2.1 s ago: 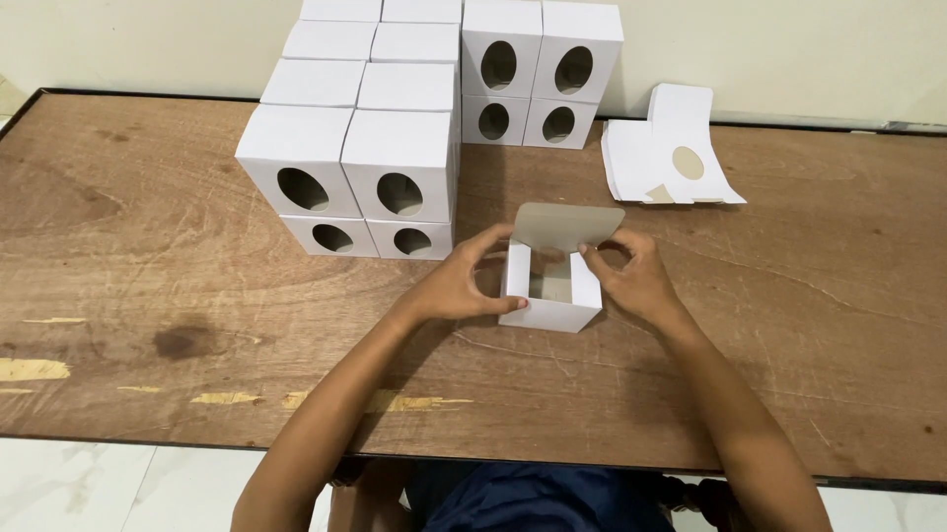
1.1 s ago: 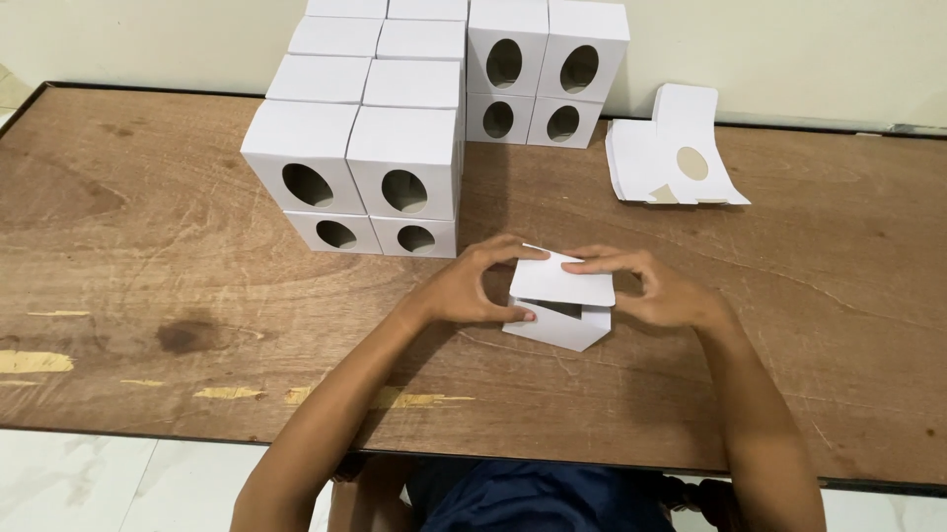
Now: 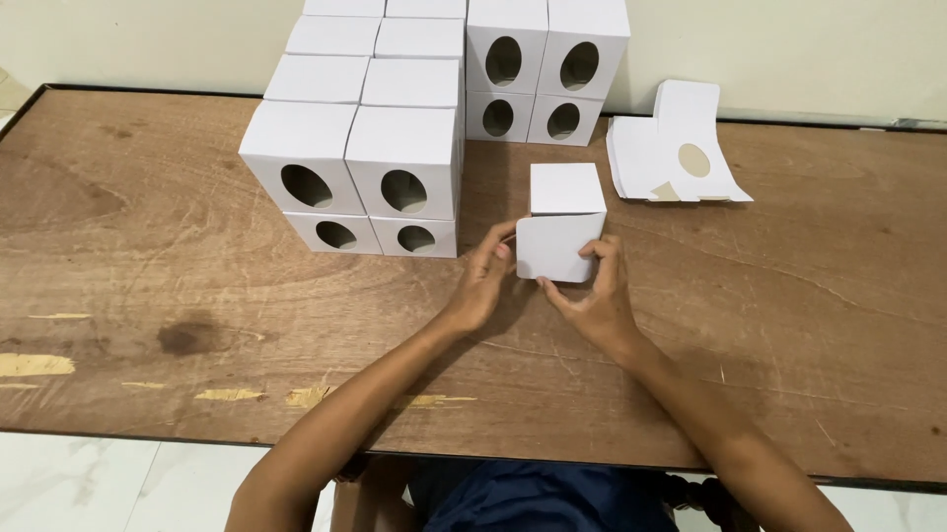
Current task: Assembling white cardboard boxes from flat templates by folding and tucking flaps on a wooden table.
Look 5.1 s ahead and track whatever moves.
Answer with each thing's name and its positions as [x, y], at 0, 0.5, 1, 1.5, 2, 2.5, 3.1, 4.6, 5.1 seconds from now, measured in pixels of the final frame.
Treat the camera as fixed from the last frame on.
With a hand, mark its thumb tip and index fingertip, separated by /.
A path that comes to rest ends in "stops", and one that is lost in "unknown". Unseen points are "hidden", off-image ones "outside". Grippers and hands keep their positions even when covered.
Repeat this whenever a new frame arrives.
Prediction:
white cardboard box with oval window: [562, 223] [555, 233] [562, 235] [557, 236] [544, 246] [536, 245] [538, 258] [549, 271] [550, 273]
left hand: [504, 241]/[531, 222] [523, 255]/[525, 245] [523, 258]/[530, 249] [523, 259]/[528, 245] [540, 285]/[538, 220] [535, 292]/[513, 216] [539, 301]/[516, 222] [548, 304]/[530, 230] [549, 307]/[531, 232]
right hand: [544, 280]/[586, 254] [546, 275]/[599, 252] [564, 264]/[579, 241] [558, 264]/[578, 233] [553, 279]/[568, 244] [539, 287]/[553, 271] [571, 277]/[582, 249] [590, 282]/[591, 256] [592, 283]/[592, 259]

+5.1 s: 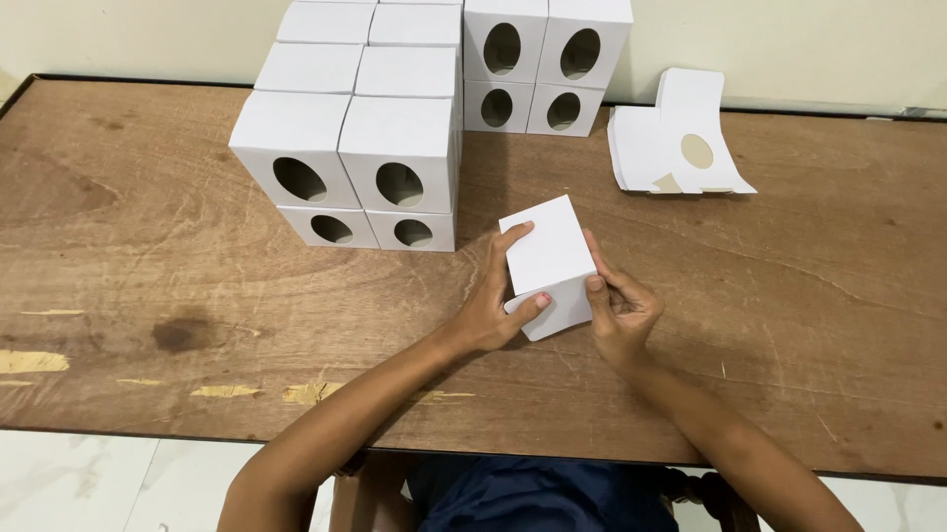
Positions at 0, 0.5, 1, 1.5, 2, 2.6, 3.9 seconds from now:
white cardboard box with oval window: [549, 267] [549, 269] [548, 265] [548, 263] [540, 255] [529, 242] [549, 263]
left hand: [548, 302]/[529, 226] [547, 300]/[531, 230] [546, 295]/[530, 230] [550, 291]/[526, 227] [535, 278]/[511, 217] [505, 262]/[489, 199] [546, 265]/[515, 217]
right hand: [591, 278]/[591, 254] [591, 278]/[590, 255] [588, 271]/[589, 251] [589, 267]/[590, 255] [587, 264]/[586, 253] [589, 264]/[587, 247] [571, 276]/[606, 224]

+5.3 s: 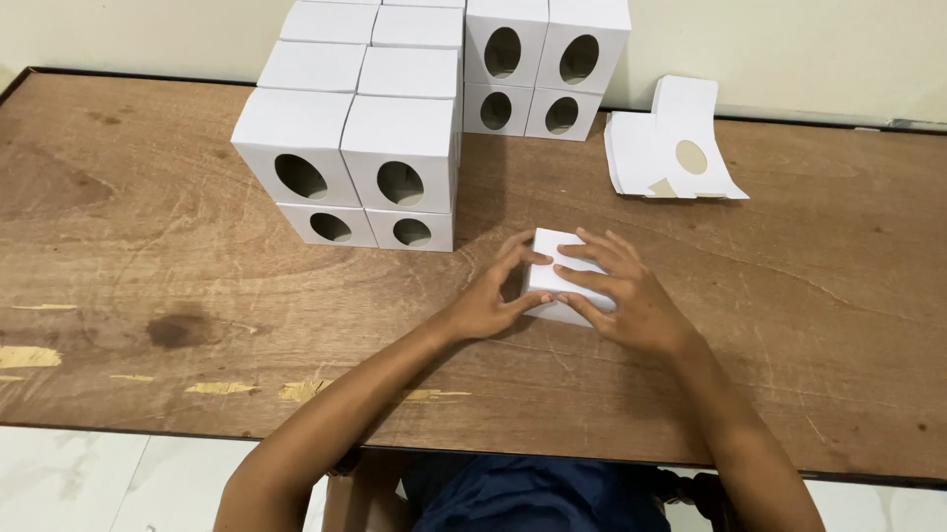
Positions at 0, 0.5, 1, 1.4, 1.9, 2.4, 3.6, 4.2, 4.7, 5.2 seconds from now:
white cardboard box with oval window: [570, 276] [565, 267] [553, 254] [551, 254] [547, 254] [560, 257] [560, 257] [563, 257] [559, 227] [542, 227]
left hand: [549, 302]/[548, 265] [549, 285]/[553, 280] [542, 271]/[540, 266] [546, 273]/[545, 261] [540, 283]/[533, 232] [544, 286]/[534, 216] [545, 284]/[537, 247] [538, 275]/[531, 264] [532, 272]/[527, 236] [529, 271]/[497, 232]
right hand: [566, 299]/[550, 277] [561, 290]/[557, 281] [570, 275]/[570, 268] [565, 269]/[564, 262] [569, 270]/[567, 256] [572, 271]/[564, 257] [573, 278]/[564, 271] [568, 284]/[579, 264] [573, 275]/[596, 224] [574, 262]/[589, 226]

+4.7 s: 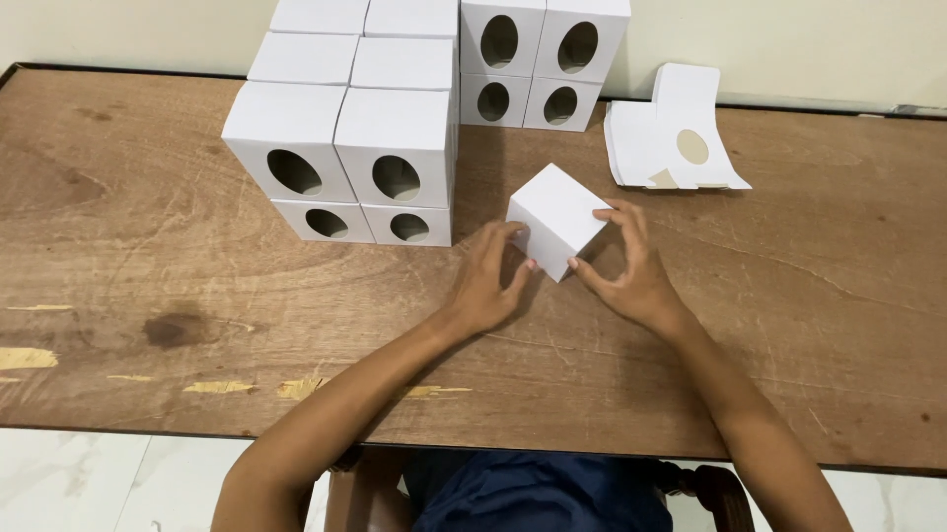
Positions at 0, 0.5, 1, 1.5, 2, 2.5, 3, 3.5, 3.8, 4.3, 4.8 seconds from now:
white cardboard box with oval window: [558, 220] [542, 220] [541, 227] [536, 221] [523, 175] [494, 127] stops
left hand: [531, 266]/[526, 230] [528, 264]/[495, 225] [532, 270]/[485, 204] [503, 251]/[495, 237] [521, 242]/[476, 191] [525, 194]/[479, 148] [515, 197]/[476, 140] [516, 200]/[480, 145] [515, 198]/[481, 146] [517, 197]/[488, 147] [515, 190]/[503, 165]
right hand: [573, 268]/[596, 217] [573, 255]/[588, 219] [571, 259]/[576, 245] [559, 257]/[567, 237] [544, 219]/[559, 200] [520, 166]/[531, 151] [521, 163]/[528, 147] [518, 161]/[525, 147] [520, 160]/[524, 153] [521, 159]/[525, 151] [516, 167]/[528, 162]

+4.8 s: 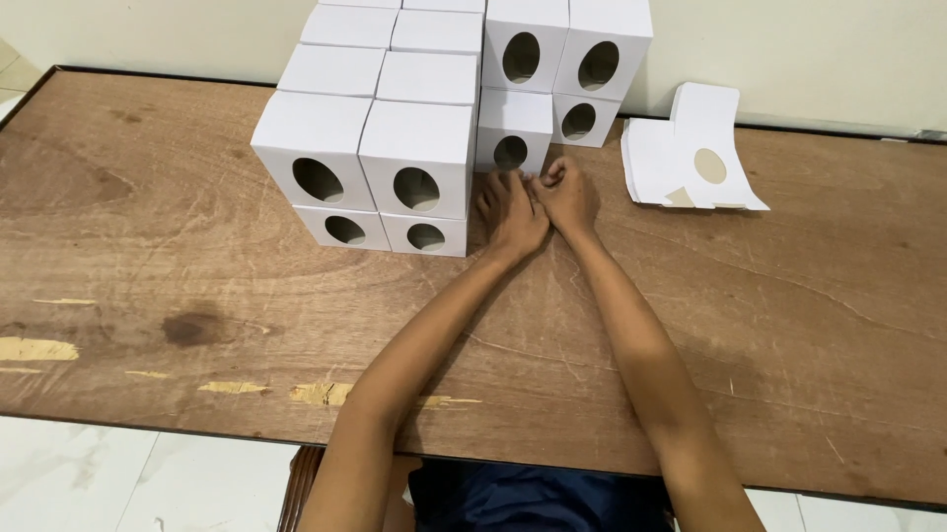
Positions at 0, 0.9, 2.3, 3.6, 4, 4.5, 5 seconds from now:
flat white cardboard box template: [694, 154] [694, 154] [687, 152] [654, 177] [654, 210] [652, 260] [633, 271]
left hand: [533, 203]/[522, 177] [557, 201]/[564, 185] [627, 199]/[636, 192] [608, 198]/[628, 202] [586, 315]/[604, 250] [579, 385]/[594, 260] [578, 387]/[546, 211]
right hand: [535, 180]/[547, 176] [558, 191]/[549, 181] [683, 209]/[675, 201] [623, 236]/[689, 164] [561, 322]/[610, 221] [575, 350]/[613, 237] [588, 377]/[613, 250]

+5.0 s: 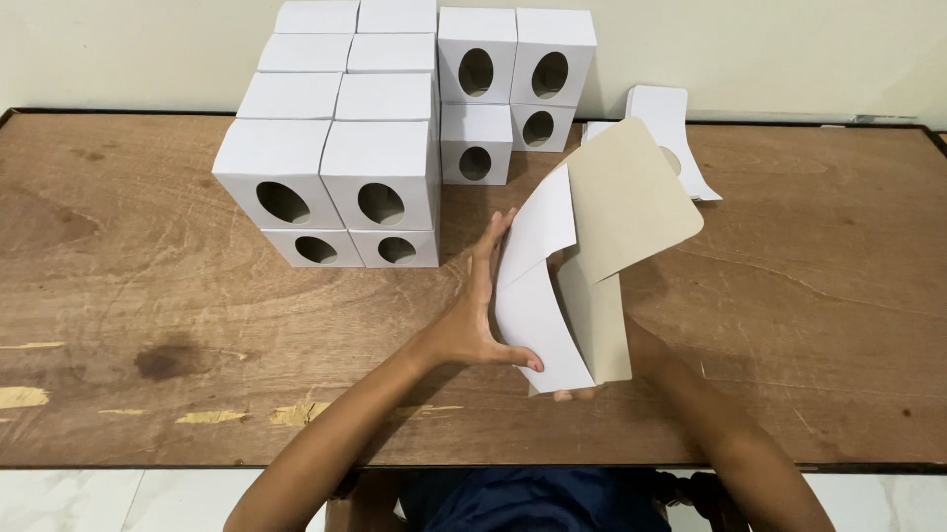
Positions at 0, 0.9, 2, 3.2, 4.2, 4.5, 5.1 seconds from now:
flat white cardboard box template: [584, 263] [572, 233] [538, 253] [531, 348] [531, 358] [529, 364] [535, 372]
left hand: [540, 376]/[498, 213] [530, 316]/[518, 246] [445, 238]/[471, 260] [517, 287]/[512, 288] [509, 273]/[485, 300] [510, 285]/[481, 304] [512, 296]/[483, 308]
right hand: [556, 369]/[569, 246] [585, 275]/[610, 226] [543, 276]/[584, 257] [524, 268]/[523, 282] [543, 273]/[563, 297] [533, 282]/[552, 302] [523, 298]/[534, 310]

